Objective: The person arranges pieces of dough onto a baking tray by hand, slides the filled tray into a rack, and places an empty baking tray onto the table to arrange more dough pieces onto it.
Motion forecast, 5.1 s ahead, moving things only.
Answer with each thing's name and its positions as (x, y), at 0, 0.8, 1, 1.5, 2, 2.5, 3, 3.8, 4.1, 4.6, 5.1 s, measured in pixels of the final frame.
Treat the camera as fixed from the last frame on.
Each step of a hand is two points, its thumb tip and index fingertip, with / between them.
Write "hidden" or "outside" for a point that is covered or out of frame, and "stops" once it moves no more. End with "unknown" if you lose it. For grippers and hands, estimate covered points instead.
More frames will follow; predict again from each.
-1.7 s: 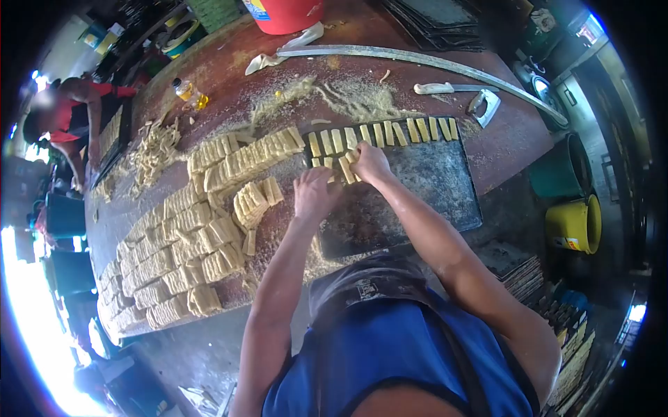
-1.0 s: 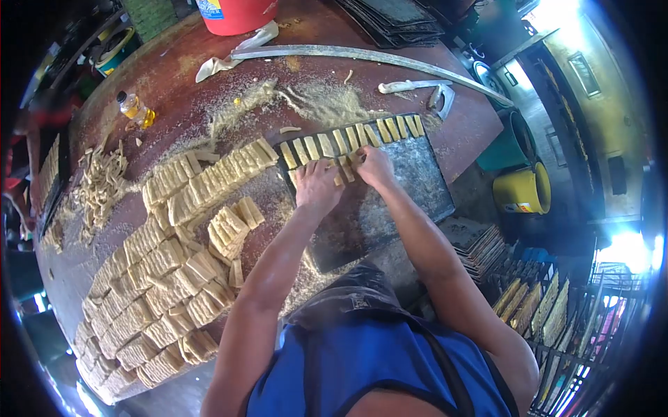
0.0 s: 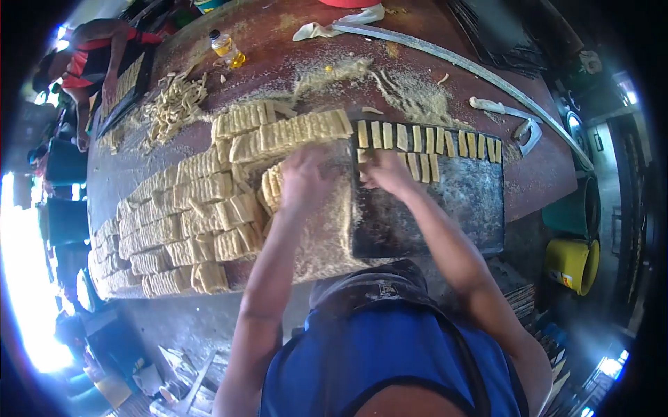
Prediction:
bunch of pale dough strips: (302, 173) (295, 170) (349, 161) (450, 165) (460, 168) (470, 168) (467, 168) (456, 170) stops
bunch of pale dough strips: (292, 178) (292, 178) (292, 178) (292, 178) (292, 178) (292, 178) (292, 178) (281, 173) (296, 166) (488, 172) (492, 174)
left hand: (338, 173)/(327, 149) (292, 201)/(271, 171) (290, 187)/(274, 171) (431, 179)/(431, 165) (453, 187)/(452, 167) (459, 188)/(461, 168) (469, 188)/(475, 172) (277, 201)/(260, 182) (275, 197)/(260, 180) (426, 175)/(427, 162) (493, 193)/(493, 174)
right hand: (358, 164)/(360, 161) (294, 179)/(305, 162) (346, 162)/(346, 161) (450, 164)/(456, 159) (456, 163)/(466, 164) (474, 170)/(479, 167) (471, 170)/(474, 165) (285, 178)/(298, 170) (288, 168)/(293, 157) (488, 173)/(490, 173) (497, 172)/(500, 168)

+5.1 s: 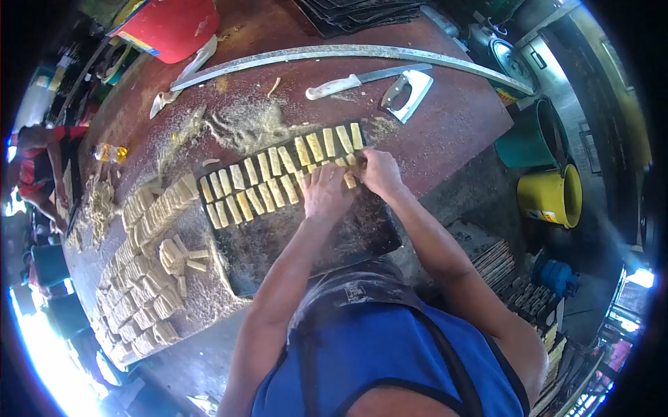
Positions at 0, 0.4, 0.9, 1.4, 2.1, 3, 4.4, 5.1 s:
bunch of pale dough strips: (353, 167) (363, 166) (331, 171) (350, 167) stops
bunch of pale dough strips: (174, 250) (174, 250) (174, 250) (166, 250) (210, 240) (250, 231) (267, 227) (243, 239)
left hand: (354, 191)/(344, 171) (363, 185)/(357, 162) (242, 225)/(231, 210) (171, 272)/(159, 260) (167, 288)/(159, 279) (231, 263)/(222, 245) (172, 275)/(168, 268) (169, 277)/(156, 266)
right hand: (353, 165)/(360, 156) (365, 160)/(366, 151) (294, 177)/(301, 166) (162, 257)/(178, 244) (203, 247)/(211, 228) (245, 233)/(255, 222) (266, 228)/(275, 218) (169, 266)/(176, 257)

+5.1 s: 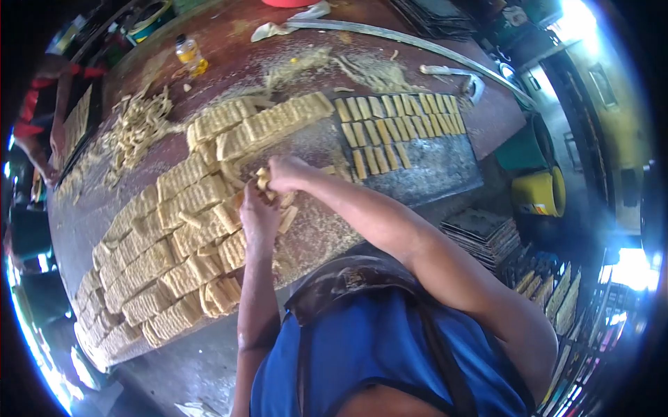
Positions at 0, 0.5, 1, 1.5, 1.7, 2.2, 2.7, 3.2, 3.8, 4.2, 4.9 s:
bunch of pale dough strips: (265, 179) (373, 138) (414, 148) (429, 149) (436, 149) (436, 151) (423, 151) stops
bunch of pale dough strips: hidden (278, 187) (278, 187) (278, 187) (278, 187) (278, 187) (278, 187) (267, 183) (383, 139) (447, 142) (452, 144)
left hand: (279, 195)/(259, 181) (294, 192)/(279, 185) (423, 168)/(416, 151) (427, 165)/(425, 146) (431, 166)/(429, 147) (435, 164)/(433, 145) (267, 199)/(249, 191) (275, 195)/(264, 188) (349, 158)/(334, 153) (450, 151)/(439, 141) (455, 164)/(453, 151)
right hand: (270, 187)/(278, 179) (375, 150)/(374, 141) (418, 147)/(421, 146) (430, 146)/(434, 140) (437, 151)/(440, 141) (443, 142)/(443, 139) (303, 172)/(302, 159) (269, 195)/(273, 173) (387, 152)/(381, 143) (448, 144)/(448, 134) (451, 145)/(457, 139)

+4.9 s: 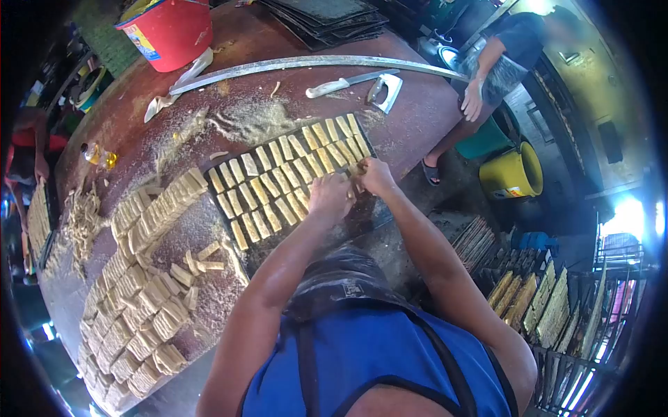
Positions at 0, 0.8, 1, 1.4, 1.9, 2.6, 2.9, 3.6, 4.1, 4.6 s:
bunch of pale dough strips: (356, 173) (365, 173) (364, 171) (365, 173) (372, 175) (355, 178) stops
left hand: (353, 202)/(349, 186) (371, 190)/(364, 172) (368, 185)/(359, 169) (374, 186)/(364, 172) (376, 185)/(365, 171) (226, 273)/(218, 267) (272, 278)/(257, 263) (194, 311)/(184, 304) (176, 279)/(166, 268) (168, 286)/(160, 275)
right hand: (352, 177)/(361, 165) (367, 170)/(372, 166) (367, 170)/(372, 162) (371, 167)/(374, 161) (385, 169)/(388, 161) (267, 262)/(271, 252) (280, 246)/(280, 238) (253, 240)/(253, 236) (183, 262)/(187, 252) (181, 277)/(178, 267)

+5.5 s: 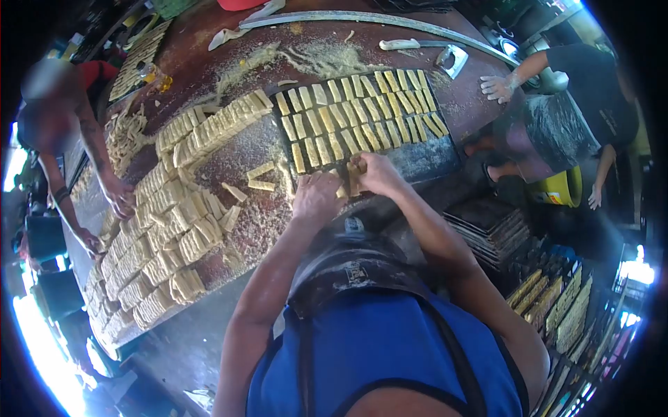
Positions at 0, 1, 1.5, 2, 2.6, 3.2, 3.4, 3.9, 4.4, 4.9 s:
bunch of pale dough strips: (353, 174) (361, 173) (354, 175) (332, 177) (341, 180) (367, 172) (365, 172) (361, 174) (358, 175) (354, 176)
pale dough strip: hidden hidden hidden hidden hidden hidden hidden (232, 192) (232, 192) (322, 148)
left hand: (345, 200)/(340, 183) (355, 188)/(345, 171) (310, 177)/(303, 166) (323, 179)/(319, 176) (299, 187)/(300, 183) (355, 198)/(351, 177) (357, 196)/(349, 177) (277, 187)/(267, 170) (217, 209)/(214, 208) (233, 215)/(225, 205)
right hand: (350, 173)/(357, 158) (363, 177)/(366, 164) (360, 164)/(362, 161) (330, 171)/(332, 164) (338, 179)/(343, 170) (370, 175)/(373, 163) (370, 173)/(375, 161) (281, 177)/(284, 187) (209, 185)/(220, 177) (313, 142)/(312, 142)

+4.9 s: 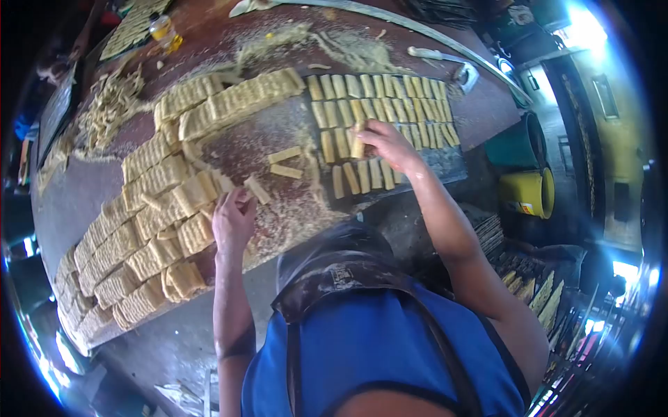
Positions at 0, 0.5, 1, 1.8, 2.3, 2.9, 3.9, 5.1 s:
pale dough strip: (358, 141) (402, 169) stops
bunch of pale dough strips: (285, 163) (285, 163) (285, 163) (285, 161) (423, 165) stops
pale dough strip: hidden hidden hidden hidden (257, 181) (257, 181) (342, 126) (444, 165)
left hand: (253, 202)/(243, 190) (270, 200)/(253, 190) (255, 189)/(241, 188) (267, 164)/(261, 159) (422, 163)/(416, 154) (383, 177)/(377, 162) (271, 163)/(266, 157) (348, 174)/(343, 166)
right hand: (356, 134)/(351, 134) (403, 167)/(408, 162) (314, 167)/(318, 163) (295, 154)/(297, 150) (429, 166)/(430, 155) (428, 148)/(428, 141) (340, 127)/(339, 119) (425, 122)/(425, 120)

